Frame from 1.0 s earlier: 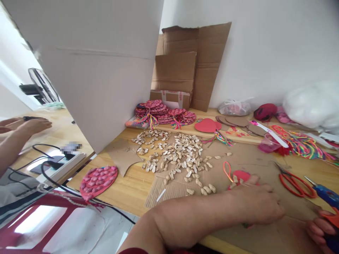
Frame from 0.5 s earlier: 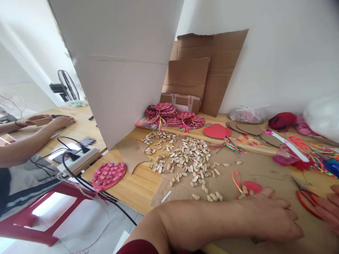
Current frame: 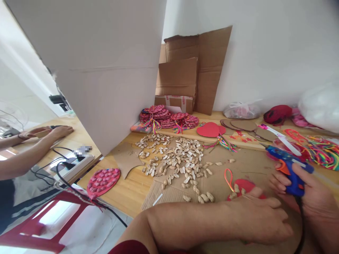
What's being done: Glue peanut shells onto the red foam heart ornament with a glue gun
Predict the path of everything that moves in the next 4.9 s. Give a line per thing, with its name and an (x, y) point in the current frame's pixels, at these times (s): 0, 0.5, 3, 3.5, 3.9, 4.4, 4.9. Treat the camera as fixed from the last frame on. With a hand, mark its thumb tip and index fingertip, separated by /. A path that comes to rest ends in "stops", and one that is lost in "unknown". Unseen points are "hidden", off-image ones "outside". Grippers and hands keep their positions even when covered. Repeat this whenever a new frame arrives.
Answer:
blue hot glue gun: (291, 166) (289, 166) hidden hidden (271, 164) (266, 166) hidden

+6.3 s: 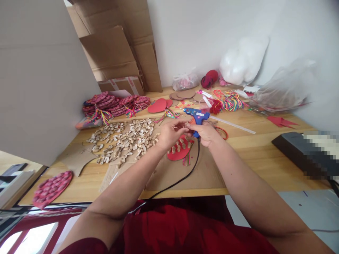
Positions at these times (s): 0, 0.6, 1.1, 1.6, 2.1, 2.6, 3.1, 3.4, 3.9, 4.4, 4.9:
red foam heart ornament with peanut shells: (179, 147) (179, 147) (179, 147) (179, 147) (175, 147) (171, 135) (156, 111) (153, 99) (145, 88) (152, 86) (154, 86)
left hand: (186, 128)/(187, 123) (159, 129)/(156, 130) unknown
right hand: (182, 125)/(188, 123) (184, 125)/(187, 122) (187, 124)/(190, 124) (187, 126)/(188, 126) (184, 127)/(186, 128) (185, 127)/(188, 127) (191, 118)/(195, 120) (190, 118)/(195, 121) (190, 119)/(195, 120) (193, 116)/(191, 119) (190, 118)/(195, 120)

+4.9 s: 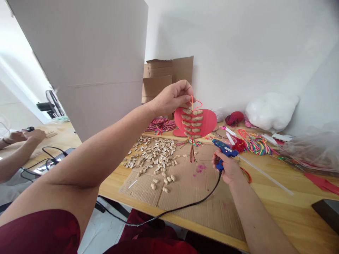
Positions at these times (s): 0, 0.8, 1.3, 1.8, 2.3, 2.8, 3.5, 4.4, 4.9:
blue hot glue gun: (226, 151) (227, 150) (251, 140) (244, 145) (233, 143) (234, 144) (224, 146) (220, 151) (221, 152)
red foam heart ornament with peanut shells: (194, 123) (194, 122) (200, 167) (200, 178) (199, 175) (198, 173) (198, 173) (198, 174) (197, 171)
left hand: (192, 99)/(190, 97) (191, 98)/(190, 97) (202, 136)/(196, 136) (199, 159)/(198, 159) (193, 155)/(199, 152) (198, 202)/(209, 210) (195, 198)/(199, 201) (192, 184)/(193, 183) (191, 181)/(192, 182)
right hand: (213, 150)/(218, 153) (216, 149)/(216, 151) (249, 144)/(243, 148) (242, 146)/(236, 158) (233, 148)/(227, 155) (236, 142)/(228, 156) (224, 150)/(221, 154) (211, 155)/(211, 157) (211, 154)/(212, 156)

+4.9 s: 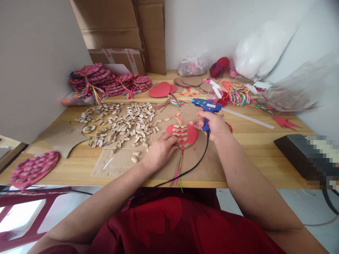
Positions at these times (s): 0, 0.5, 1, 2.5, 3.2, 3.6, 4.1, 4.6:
blue hot glue gun: (209, 108) (210, 108) (209, 104) (206, 109) (202, 110) stops
red foam heart ornament with peanut shells: (182, 135) (180, 134) (167, 136) stops
left hand: (177, 145)/(178, 146) (174, 142)/(178, 142) (147, 133)/(150, 130) (169, 155)/(176, 153) (168, 158)/(174, 156) (156, 163)/(154, 150) (146, 150)/(148, 143) (158, 134)/(158, 134)
right hand: (197, 113)/(198, 114) (199, 111)/(199, 113) (201, 109)/(202, 111) (194, 115)/(195, 116) (192, 116)/(194, 117) (190, 116)/(194, 117) (190, 116)/(191, 117) (191, 113)/(192, 116)

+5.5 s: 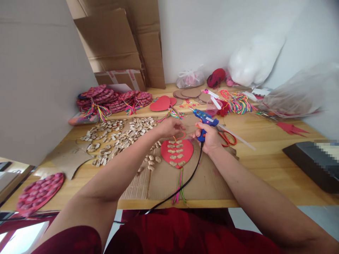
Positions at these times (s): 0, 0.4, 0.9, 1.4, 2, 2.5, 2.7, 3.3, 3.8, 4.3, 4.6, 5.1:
blue hot glue gun: (207, 120) (206, 120) (206, 120) (203, 121) (197, 125) stops
left hand: (178, 130)/(183, 130) (180, 126)/(179, 125) (169, 129)/(171, 129) (122, 163)/(128, 160) (133, 169)/(136, 166) (151, 170)/(153, 165) (155, 164)/(158, 159) (154, 160)/(160, 162) (157, 162)/(160, 162) (139, 169)/(142, 167) (124, 171)/(124, 168) (122, 164)/(125, 164)
right hand: (197, 122)/(197, 124) (197, 122)/(197, 125) (196, 123)/(196, 125) (195, 124)/(193, 126) (190, 130)/(190, 131) stops

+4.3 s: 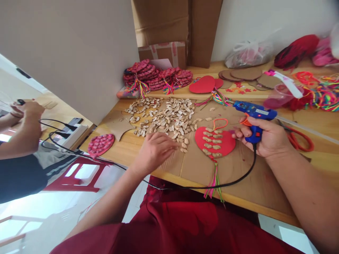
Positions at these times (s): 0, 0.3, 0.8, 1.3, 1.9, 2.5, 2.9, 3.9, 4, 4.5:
left hand: (176, 148)/(178, 146) (159, 146)/(159, 144) (160, 139)/(161, 140) (168, 137)/(171, 136) (158, 145)/(161, 146) (155, 142)/(159, 142) (159, 146)/(162, 145) (155, 151)/(159, 142) stops

